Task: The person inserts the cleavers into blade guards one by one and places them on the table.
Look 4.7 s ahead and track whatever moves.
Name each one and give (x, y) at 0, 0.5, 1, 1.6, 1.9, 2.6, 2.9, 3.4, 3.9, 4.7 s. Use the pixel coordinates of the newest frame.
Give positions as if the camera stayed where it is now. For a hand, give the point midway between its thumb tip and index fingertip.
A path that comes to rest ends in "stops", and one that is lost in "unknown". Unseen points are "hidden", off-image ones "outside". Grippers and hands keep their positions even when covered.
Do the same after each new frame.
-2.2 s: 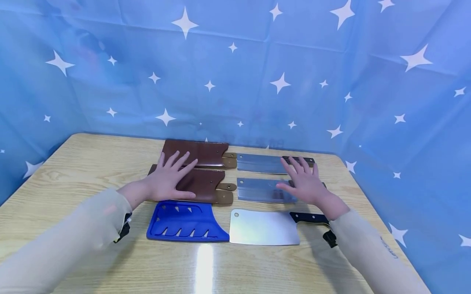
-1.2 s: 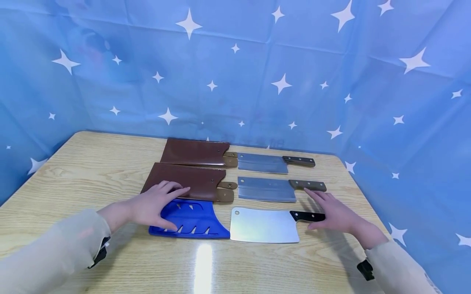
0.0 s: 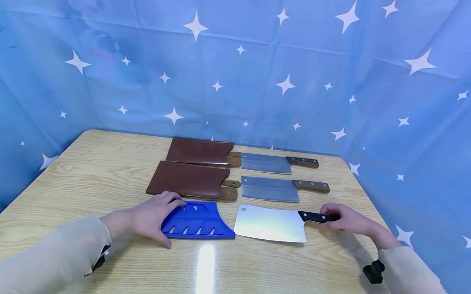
blue plastic blade guard: (193, 220) (194, 220) (200, 208) (202, 209) (203, 209) (202, 201) (200, 201) stops
black-handled cleaver: (289, 222) (297, 211) (291, 194) (285, 193) (286, 193) (283, 188) (284, 187) (284, 187) (285, 186) (282, 189)
left hand: (187, 225) (188, 219) (194, 208) (196, 209) (196, 209) (195, 200) (194, 201) stops
right hand: (329, 223) (335, 214) (330, 199) (323, 198) (323, 198) (320, 194) stops

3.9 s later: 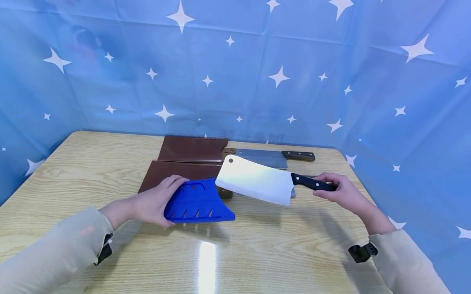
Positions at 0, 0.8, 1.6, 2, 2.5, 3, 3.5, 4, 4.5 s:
blue plastic blade guard: (194, 202) (191, 203) (191, 202) (192, 203) (197, 199) (200, 208) (197, 211) (198, 200) (214, 200)
black-handled cleaver: (280, 183) (277, 186) (274, 200) (275, 200) (276, 197) (262, 203) (261, 206) (260, 197) (245, 194)
left hand: (187, 202) (184, 201) (184, 199) (187, 199) (191, 198) (194, 203) (190, 206) (189, 198) (204, 198)
right hand: (319, 188) (316, 190) (313, 203) (314, 199) (312, 198) (301, 197) (300, 199) (299, 193) (279, 192)

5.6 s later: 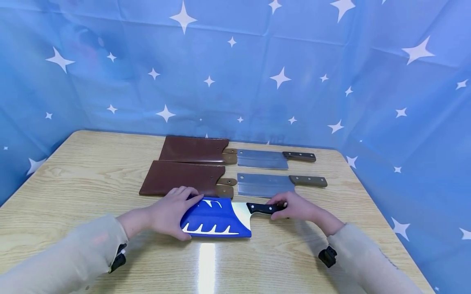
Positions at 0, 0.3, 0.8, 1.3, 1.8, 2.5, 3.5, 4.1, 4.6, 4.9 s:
brown leather blade guard: (186, 178) (186, 178) (186, 178) (186, 178) (188, 172) (187, 174) (196, 170) (199, 170) (201, 169) (205, 168)
cleaver with light wooden handle: (280, 184) (280, 184) (280, 184) (280, 184) (280, 184) (285, 183) (290, 172) (283, 173) (275, 170) (269, 169)
left hand: (203, 215) (204, 220) (200, 191) (186, 171) (184, 173) (176, 183) (184, 172) unknown
right hand: (274, 212) (274, 216) (279, 198) (303, 178) (312, 179) (319, 181) (328, 171) (319, 170) (311, 167) (305, 165)

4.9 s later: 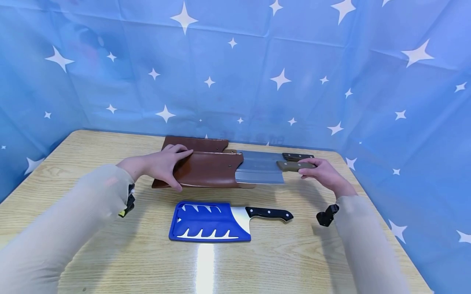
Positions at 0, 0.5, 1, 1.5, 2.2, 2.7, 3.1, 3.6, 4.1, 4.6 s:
brown leather blade guard: (205, 170) (208, 169) (214, 168) (216, 165) (215, 173) (211, 181) (210, 183) stops
cleaver with light wooden handle: (269, 170) (259, 169) (253, 168) (251, 166) (250, 171) (246, 180) stops
left hand: (193, 169) (197, 167) (204, 166) (207, 164) (207, 173) (205, 182) (203, 184) (193, 161) (197, 143) (200, 141)
right hand: (305, 166) (294, 164) (285, 162) (278, 161) (265, 171) (263, 180) (261, 182) (268, 170) (286, 160) (302, 153)

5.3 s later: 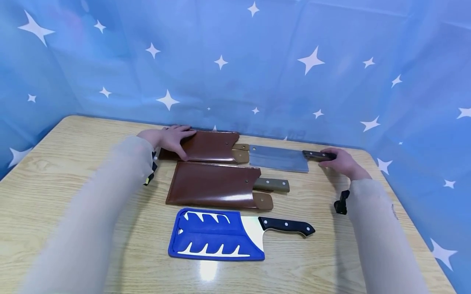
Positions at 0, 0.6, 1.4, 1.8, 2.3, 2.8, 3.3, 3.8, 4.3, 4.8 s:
brown leather blade guard: (204, 146) (202, 146) (201, 148) (205, 149) (206, 152) (215, 156) (218, 157) (221, 157) (227, 155) (232, 156)
cleaver with dark wooden handle: (295, 158) (300, 164) (313, 154) (309, 154) (303, 156) (297, 156) (289, 155) (285, 153) (276, 152) (272, 152)
left hand: (198, 145) (197, 146) (196, 144) (200, 141) (201, 142) (208, 145) (211, 145) (212, 143) (218, 142) (223, 142)
right hand: (325, 158) (334, 166) (351, 156) (347, 153) (340, 153) (334, 152) (328, 149) (325, 148) (314, 145) (302, 143)

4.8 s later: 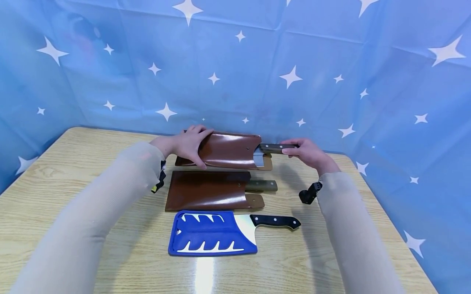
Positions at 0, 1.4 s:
right hand: (286, 148) (276, 146)

